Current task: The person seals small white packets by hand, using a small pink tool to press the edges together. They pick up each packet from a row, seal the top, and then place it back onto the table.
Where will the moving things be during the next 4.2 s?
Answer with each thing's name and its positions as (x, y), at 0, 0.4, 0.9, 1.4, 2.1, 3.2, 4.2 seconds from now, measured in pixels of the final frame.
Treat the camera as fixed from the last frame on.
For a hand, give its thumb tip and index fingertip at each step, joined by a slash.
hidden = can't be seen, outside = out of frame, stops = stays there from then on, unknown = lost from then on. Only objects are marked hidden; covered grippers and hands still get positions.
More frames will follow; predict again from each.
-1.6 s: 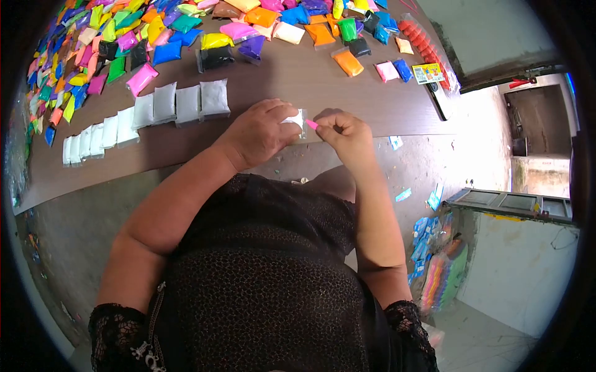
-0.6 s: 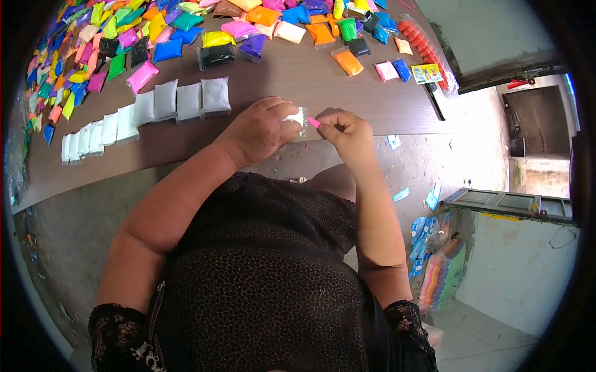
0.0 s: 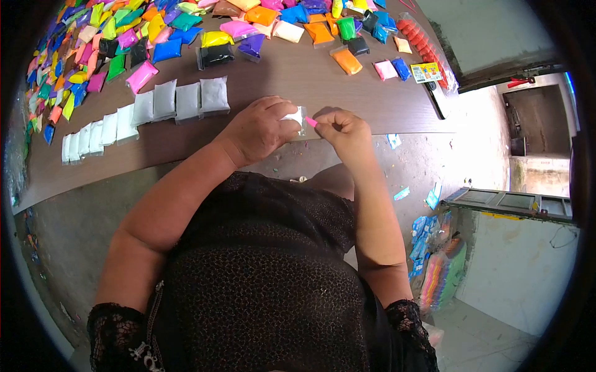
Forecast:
small pink tool: (312, 122) (309, 123) (309, 126) (309, 128) (309, 129) (310, 137) (313, 124)
right hand: (319, 127)/(321, 124) (317, 128)/(317, 122) (323, 127)/(318, 125) (323, 129)/(319, 126) (325, 130)/(320, 128) (325, 140)/(321, 136) (321, 129)/(322, 126)

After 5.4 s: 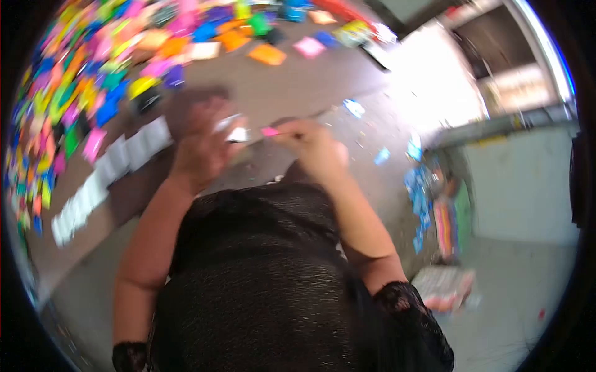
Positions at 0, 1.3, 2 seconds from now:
small pink tool: (270, 132) (286, 128) (247, 129)
left hand: (235, 141)/(238, 123) (232, 149)/(242, 127) (232, 152)/(233, 139)
right hand: (274, 139)/(276, 136) (290, 137)/(290, 129) (256, 134)/(254, 128)

